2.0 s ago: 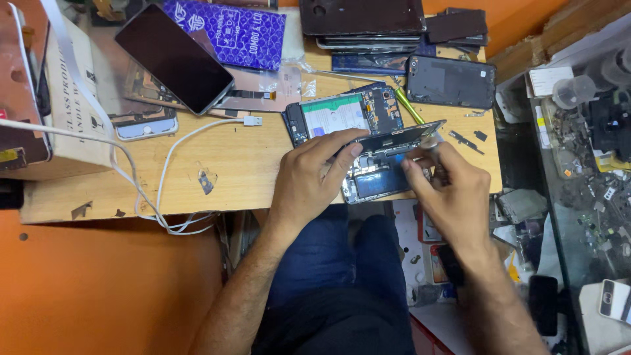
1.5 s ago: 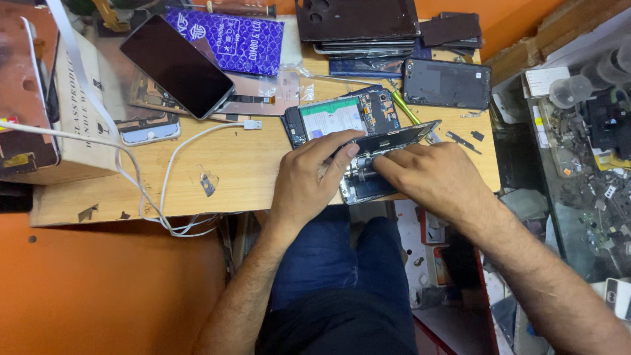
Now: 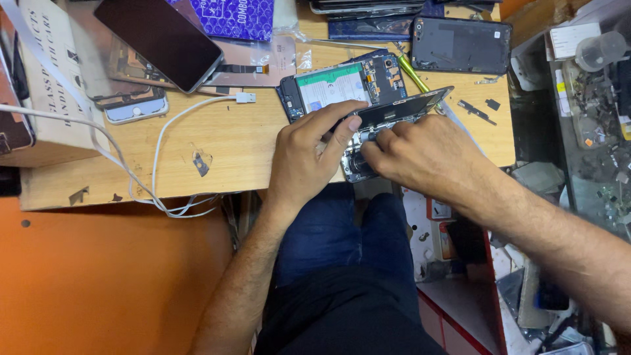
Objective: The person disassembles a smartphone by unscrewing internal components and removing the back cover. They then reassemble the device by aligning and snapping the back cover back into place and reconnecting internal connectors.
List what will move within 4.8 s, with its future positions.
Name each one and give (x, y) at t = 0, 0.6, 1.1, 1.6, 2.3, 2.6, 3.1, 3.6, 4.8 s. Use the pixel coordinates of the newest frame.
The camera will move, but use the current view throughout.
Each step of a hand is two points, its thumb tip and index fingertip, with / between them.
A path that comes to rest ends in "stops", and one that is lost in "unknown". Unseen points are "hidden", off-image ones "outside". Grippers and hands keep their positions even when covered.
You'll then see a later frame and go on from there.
opened smartphone body with blue-black battery: (359, 160) (375, 155) (360, 159) (354, 159) (379, 155) (370, 158) (375, 155) (359, 158) (374, 160)
silver precision screwdriver: hidden (382, 149) hidden hidden (433, 144) (398, 147) (385, 149) hidden (374, 149)
right hand: (395, 151)/(390, 146) (403, 152)/(401, 140) (399, 150)/(402, 143) (394, 148)/(402, 149) (401, 155)/(400, 141) (379, 159)/(382, 153) (404, 154)/(402, 140) (401, 146)/(400, 144) (409, 143)/(403, 129)

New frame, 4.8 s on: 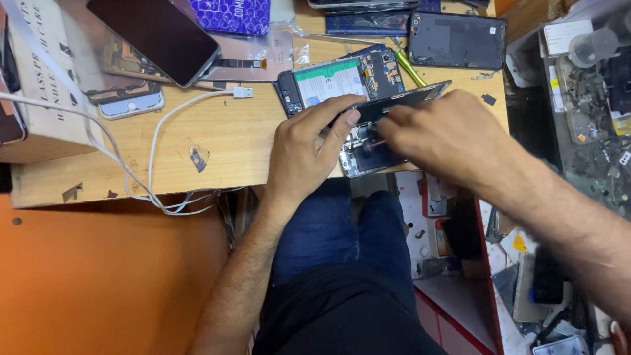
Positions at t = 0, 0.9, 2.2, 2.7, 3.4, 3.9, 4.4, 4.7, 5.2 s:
opened smartphone body with blue-black battery: (373, 154) (352, 155) (352, 156) (352, 156) (381, 135) (390, 129) (391, 129) (393, 131) (383, 145)
silver precision screwdriver: (373, 144) (373, 142) (375, 137) (372, 137) (379, 146) (378, 144) (379, 144) (380, 144) (456, 114)
right hand: (408, 138)/(402, 124) (368, 154)/(373, 141) (365, 152)/(373, 141) (364, 149)/(377, 144) (358, 153)/(365, 148) (358, 149)/(364, 143) (358, 148)/(367, 147) (359, 147)/(364, 145) (419, 116)/(423, 108)

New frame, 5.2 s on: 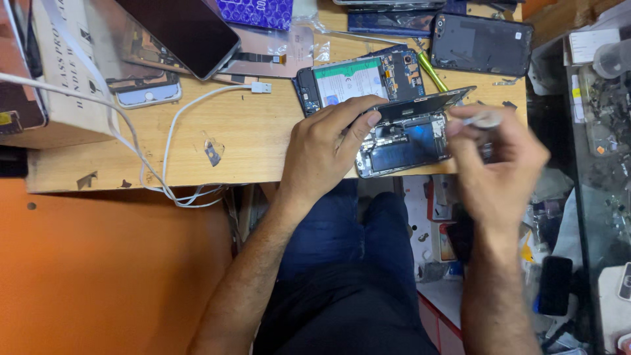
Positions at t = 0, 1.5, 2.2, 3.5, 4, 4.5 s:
old black phone screen assembly: (420, 106) (401, 94) outside outside stops
silver precision screwdriver: (480, 121) (461, 58) outside (318, 29) hidden hidden
left hand: (377, 117)/(380, 101) (403, 181)/(408, 168) (400, 187)/(405, 169) (293, 54)/(291, 33) unknown
right hand: (441, 121)/(445, 113) (431, 79)/(438, 80) outside outside (399, 276)/(402, 269) outside

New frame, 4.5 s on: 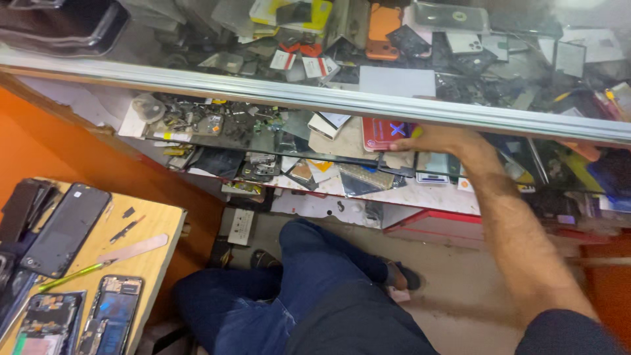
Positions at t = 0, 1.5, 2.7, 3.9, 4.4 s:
red and yellow screen box: (392, 134) (208, 339) (221, 345) (244, 329) (297, 284)
new black phone screen with copper edge: hidden hidden (246, 325) (242, 338) (255, 337)
left hand: (183, 342)/(178, 325) outside/(219, 340) (227, 353)/(206, 346) (253, 350)/(237, 331) (268, 353)/(261, 338)
right hand: (392, 148)/(397, 110) (222, 329)/(212, 281) (233, 301)/(220, 300) (251, 305)/(243, 296) (276, 263)/(279, 272)

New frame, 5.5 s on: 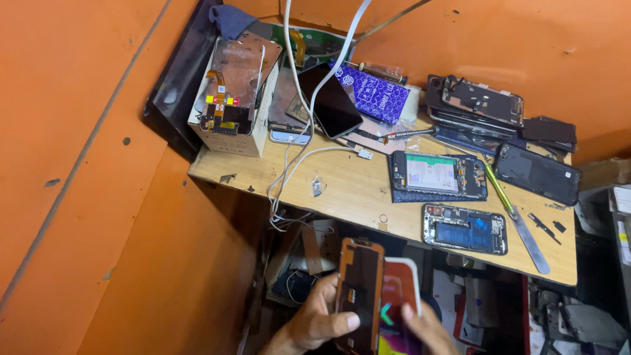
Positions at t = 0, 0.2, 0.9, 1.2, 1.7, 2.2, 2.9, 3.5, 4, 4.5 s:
opened smartphone body with blue-black battery: (464, 229) (464, 229) (464, 229) (464, 229) (464, 229) (464, 229) (464, 229) (446, 258) (434, 287) (496, 307)
red and yellow screen box: (398, 301) (392, 213) (325, 105) stops
new black phone screen with copper edge: (359, 296) (333, 289) (350, 264) (455, 299) (496, 218) (486, 217) (568, 253) (539, 315) (514, 315) (502, 332)
left hand: (353, 318)/(373, 282) (331, 313)/(344, 278) (366, 289)/(362, 267) (458, 336)/(460, 289) (463, 225)/(467, 208) (449, 215)/(457, 202) (445, 270)/(437, 268) (421, 267)/(418, 255) (413, 280)/(414, 261) (494, 343)/(469, 290)
right hand: (398, 286)/(387, 270) (415, 188)/(403, 165) (407, 272)/(393, 255) (467, 326)/(469, 309) (528, 230)/(531, 211) (509, 233)/(539, 216) (538, 273)/(557, 244) (520, 331)/(542, 297) (508, 338)/(521, 297) (486, 354)/(510, 328)

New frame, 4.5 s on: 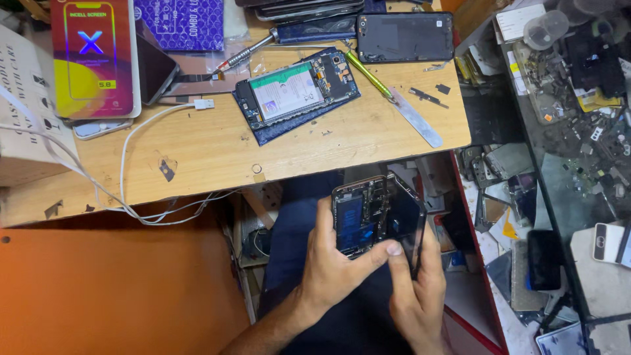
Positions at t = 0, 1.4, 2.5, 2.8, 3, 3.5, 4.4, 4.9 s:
opened smartphone body with blue-black battery: (360, 217) (350, 219) (352, 227) (350, 227) (354, 228) (355, 228) (353, 230) (355, 222)
new black phone screen with copper edge: (406, 219) (424, 240) (415, 240) (414, 243) (417, 238) (418, 238) (415, 238) (415, 229)
left hand: (389, 240)/(357, 199) (354, 227)/(347, 206) (362, 232)/(349, 210) (358, 235)/(348, 211) (362, 237)/(351, 211) (364, 229)/(351, 211) (364, 229)/(349, 218) (360, 231)/(350, 211)
right hand: (396, 246)/(413, 212) (400, 234)/(413, 212) (387, 237)/(404, 218) (388, 237)/(405, 217) (387, 235)/(406, 219) (386, 235)/(412, 225) (377, 238)/(413, 222) (375, 228)/(411, 207)

